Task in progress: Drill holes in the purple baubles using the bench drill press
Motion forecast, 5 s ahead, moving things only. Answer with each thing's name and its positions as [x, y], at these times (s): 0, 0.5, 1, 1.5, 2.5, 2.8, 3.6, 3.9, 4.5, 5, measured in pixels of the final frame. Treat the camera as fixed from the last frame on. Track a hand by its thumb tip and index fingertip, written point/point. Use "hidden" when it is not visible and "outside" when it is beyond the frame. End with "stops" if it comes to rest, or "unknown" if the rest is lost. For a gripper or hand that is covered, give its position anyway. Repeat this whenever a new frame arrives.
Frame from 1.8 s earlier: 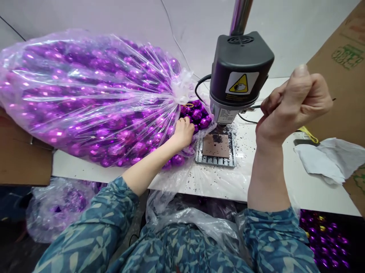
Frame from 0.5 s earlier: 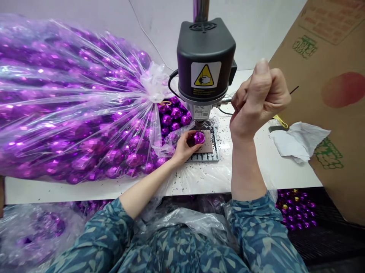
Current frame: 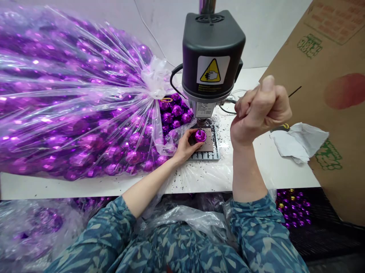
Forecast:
purple faceted bauble: [200, 136] [200, 136] [201, 136] [199, 167] hidden hidden hidden hidden hidden hidden
purple faceted bauble: hidden hidden hidden hidden hidden [179, 117] [193, 138] [194, 134] [199, 136] [200, 136]
left hand: [205, 143]/[198, 131] [205, 142]/[198, 131] [206, 143]/[198, 131] [204, 176]/[202, 164] [187, 121]/[193, 117] [174, 112]/[178, 108] [192, 134]/[189, 129] [198, 137]/[190, 128] [203, 143]/[195, 131] [205, 141]/[196, 132]
right hand: [270, 80]/[252, 116] [256, 107]/[249, 128] [247, 119]/[247, 133] [287, 52]/[264, 91] [275, 55]/[256, 97] [274, 57]/[256, 98] [275, 64]/[254, 101] [275, 64]/[252, 102] [274, 67]/[253, 101] [276, 73]/[252, 110]

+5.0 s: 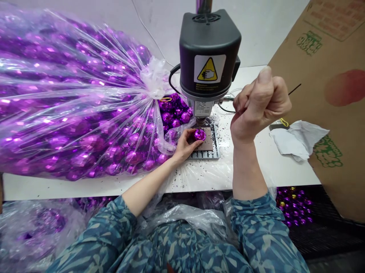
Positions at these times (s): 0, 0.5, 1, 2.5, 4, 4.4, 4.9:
purple faceted bauble: hidden hidden hidden [181, 121] [200, 134] stops
left hand: [204, 140]/[196, 131] [204, 141]/[196, 132] [204, 140]/[196, 132] [185, 130]/[187, 117] [204, 141]/[197, 131] stops
right hand: [271, 71]/[250, 107] [258, 96]/[247, 122] [247, 114]/[241, 131] [269, 54]/[255, 94] [265, 65]/[253, 102] [262, 90]/[247, 120] [248, 110]/[246, 128]

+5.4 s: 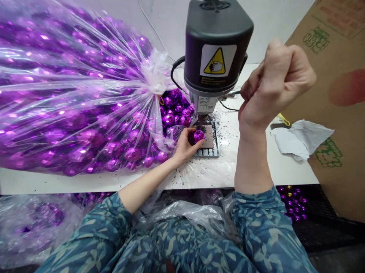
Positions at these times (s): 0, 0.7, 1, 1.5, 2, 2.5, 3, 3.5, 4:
purple faceted bauble: hidden hidden [185, 112] [193, 134] [194, 131] [200, 132] stops
left hand: [203, 141]/[195, 131] [182, 126]/[194, 119] [188, 121]/[189, 110] [195, 130]/[190, 128] [198, 134]/[192, 127] [203, 139]/[198, 127] stops
right hand: [295, 21]/[268, 86] [290, 37]/[265, 85] [291, 36]/[266, 87] [290, 42]/[265, 87] [290, 43]/[262, 89] [293, 47]/[261, 92] [275, 81]/[255, 116] [258, 105]/[248, 124] [279, 69]/[257, 109]

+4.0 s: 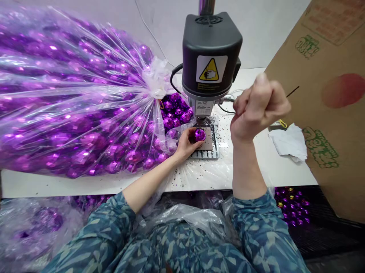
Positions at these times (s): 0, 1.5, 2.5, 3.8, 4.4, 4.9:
drill press feed lever: [230, 100] [231, 97] [231, 99] [231, 95] [232, 93] [232, 92]
purple faceted bauble: hidden [192, 137] [200, 135] [200, 135] [195, 197] hidden
left hand: [203, 141]/[196, 129] [194, 135]/[192, 130] [203, 142]/[198, 128] [203, 142]/[198, 129] [193, 213]/[205, 207] [187, 121]/[190, 113]
right hand: [264, 78]/[250, 112] [271, 58]/[251, 95] [269, 71]/[252, 110] [263, 42]/[260, 81] [264, 32]/[264, 69] [291, 4]/[262, 70]

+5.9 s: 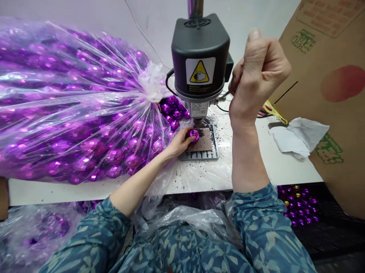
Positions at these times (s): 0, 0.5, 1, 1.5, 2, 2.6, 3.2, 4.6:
drill press feed lever: [226, 94] [226, 94] [223, 99] [224, 102] [225, 104] [224, 95] [224, 97] [227, 97]
purple faceted bauble: [193, 136] [199, 136] [198, 135] [198, 136] [199, 136] [199, 205] hidden hidden
left hand: [193, 136]/[194, 128] [202, 141]/[198, 130] [204, 141]/[196, 131] [204, 141]/[196, 131] [203, 141]/[196, 131] [206, 216]/[205, 202] [176, 128]/[179, 123] [193, 139]/[189, 128]
right hand: [260, 21]/[252, 71] [260, 17]/[251, 72] [256, 67]/[247, 104] [248, 99]/[242, 122] [239, 114]/[240, 129] [257, 41]/[249, 86] [262, 46]/[248, 88] [272, 51]/[247, 88]

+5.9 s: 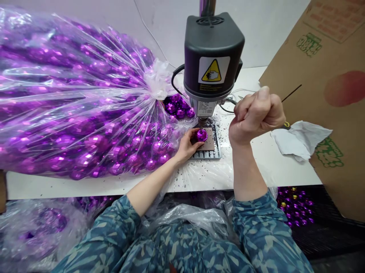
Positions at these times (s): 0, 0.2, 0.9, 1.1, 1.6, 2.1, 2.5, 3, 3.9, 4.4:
purple faceted bauble: hidden hidden hidden hidden hidden hidden [178, 124] [192, 136] [201, 135] [201, 135]
left hand: [204, 143]/[199, 129] [204, 143]/[199, 129] [203, 143]/[199, 130] [204, 142]/[198, 129] [204, 198]/[205, 189] [174, 135]/[176, 134] [179, 131]/[183, 122] [196, 136]/[187, 132] [204, 142]/[199, 131] [205, 142]/[199, 130]
right hand: [267, 87]/[251, 120] [259, 97]/[249, 123] [247, 118]/[245, 133] [268, 76]/[253, 111] [280, 54]/[259, 91] [281, 54]/[259, 94] [275, 54]/[257, 94] [274, 58]/[256, 96] [278, 62]/[253, 98] [265, 88]/[250, 119]

